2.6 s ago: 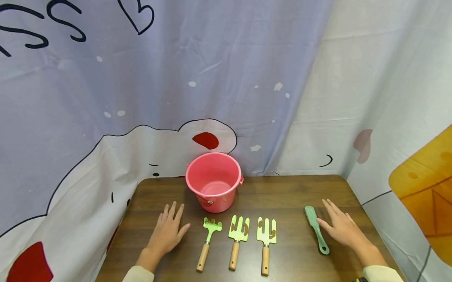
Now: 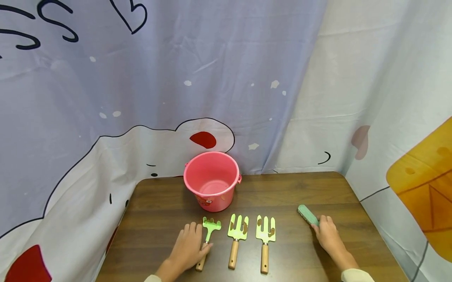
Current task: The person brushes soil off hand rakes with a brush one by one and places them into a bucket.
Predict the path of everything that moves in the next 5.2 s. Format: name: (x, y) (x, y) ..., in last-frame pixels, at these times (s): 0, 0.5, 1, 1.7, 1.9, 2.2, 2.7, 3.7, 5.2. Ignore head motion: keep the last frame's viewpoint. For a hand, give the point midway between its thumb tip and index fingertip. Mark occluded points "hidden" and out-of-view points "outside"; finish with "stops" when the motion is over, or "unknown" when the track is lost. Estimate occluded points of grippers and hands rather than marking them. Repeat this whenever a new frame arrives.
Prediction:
green scrub brush: (314, 221) (312, 220) (312, 220) (312, 220) (311, 220) (311, 220) (311, 219) (304, 211) (284, 202)
small green hand rake with bent tines and wooden handle: (207, 240) (207, 240) (205, 241) (202, 239) (201, 238) (199, 236) (197, 230) (208, 218) (234, 204)
left hand: (206, 235) (206, 244) (202, 247) (202, 240) (201, 239) (196, 240) (194, 231) (206, 217) (226, 204)
right hand: (313, 220) (312, 219) (312, 219) (311, 219) (311, 219) (311, 219) (311, 219) (304, 211) (284, 203)

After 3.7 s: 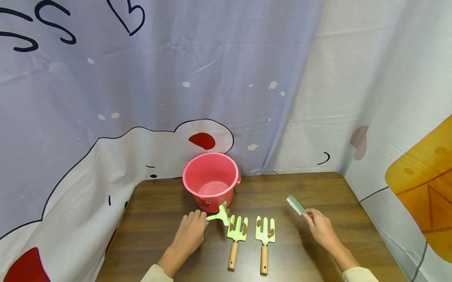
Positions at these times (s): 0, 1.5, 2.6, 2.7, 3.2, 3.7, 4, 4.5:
green scrub brush: (304, 211) (283, 203) (275, 200) (275, 199) (270, 199) stops
small green hand rake with bent tines and wooden handle: (207, 219) (233, 205) (242, 203) (243, 202) (246, 200) stops
left hand: (205, 219) (226, 205) (236, 202) (236, 201) (239, 201) stops
right hand: (303, 211) (283, 204) (275, 202) stops

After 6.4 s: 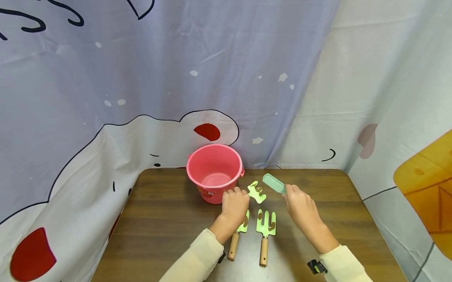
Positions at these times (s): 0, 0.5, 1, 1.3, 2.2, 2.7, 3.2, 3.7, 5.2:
green scrub brush: (282, 188) (271, 195) (268, 194) (269, 195) (270, 194) (274, 192) (278, 190) (270, 191) (268, 193)
right hand: (283, 192) (274, 196) (269, 194) (270, 195) (273, 193) (278, 190) (279, 190) (271, 190) (272, 190)

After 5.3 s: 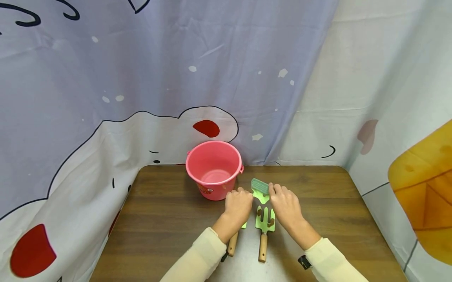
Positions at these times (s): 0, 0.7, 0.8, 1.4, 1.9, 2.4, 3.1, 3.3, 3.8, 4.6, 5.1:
green scrub brush: (268, 190) (275, 182) (275, 182) (267, 192) (266, 192) (267, 188) (267, 191) (266, 192) (269, 191) (273, 190) (278, 187)

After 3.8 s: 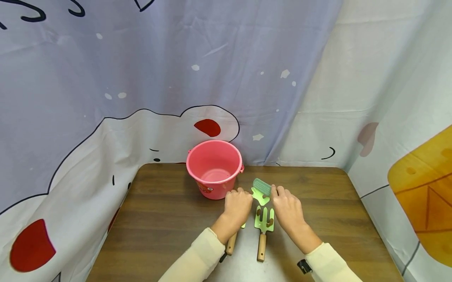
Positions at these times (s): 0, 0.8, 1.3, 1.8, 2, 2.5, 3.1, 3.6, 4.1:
green scrub brush: (269, 190) (273, 190) (278, 187) (287, 188) (288, 188) (285, 190) (276, 194) (272, 196) (279, 194)
small green hand rake with bent tines and wooden handle: (251, 197) (249, 196) (248, 198) (246, 196) (244, 197) (242, 198) (237, 198) stops
right hand: (274, 188) (274, 191) (279, 188) (288, 189) (288, 189) (286, 192) (277, 195) (274, 196) (279, 195)

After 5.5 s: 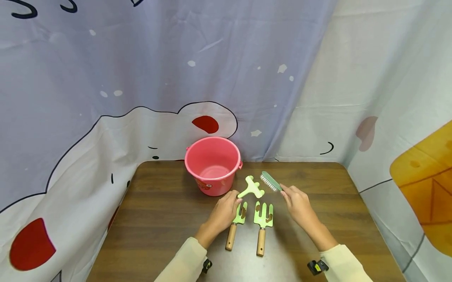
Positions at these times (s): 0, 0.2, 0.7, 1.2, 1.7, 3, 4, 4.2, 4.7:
green scrub brush: (278, 187) (275, 184) (268, 187) (274, 189) (284, 191) (269, 186) (294, 194) (295, 195) (298, 197)
small green hand rake with bent tines and wooden handle: (238, 197) (238, 197) (239, 198) (239, 198) (231, 192) (230, 193) (205, 163) (202, 159) (203, 157)
left hand: (240, 199) (240, 199) (241, 200) (241, 200) (234, 192) (232, 193) (204, 167) (201, 164) (201, 161)
right hand: (279, 187) (277, 185) (270, 188) (276, 189) (286, 192) (270, 187) (295, 195) (296, 196) (299, 198)

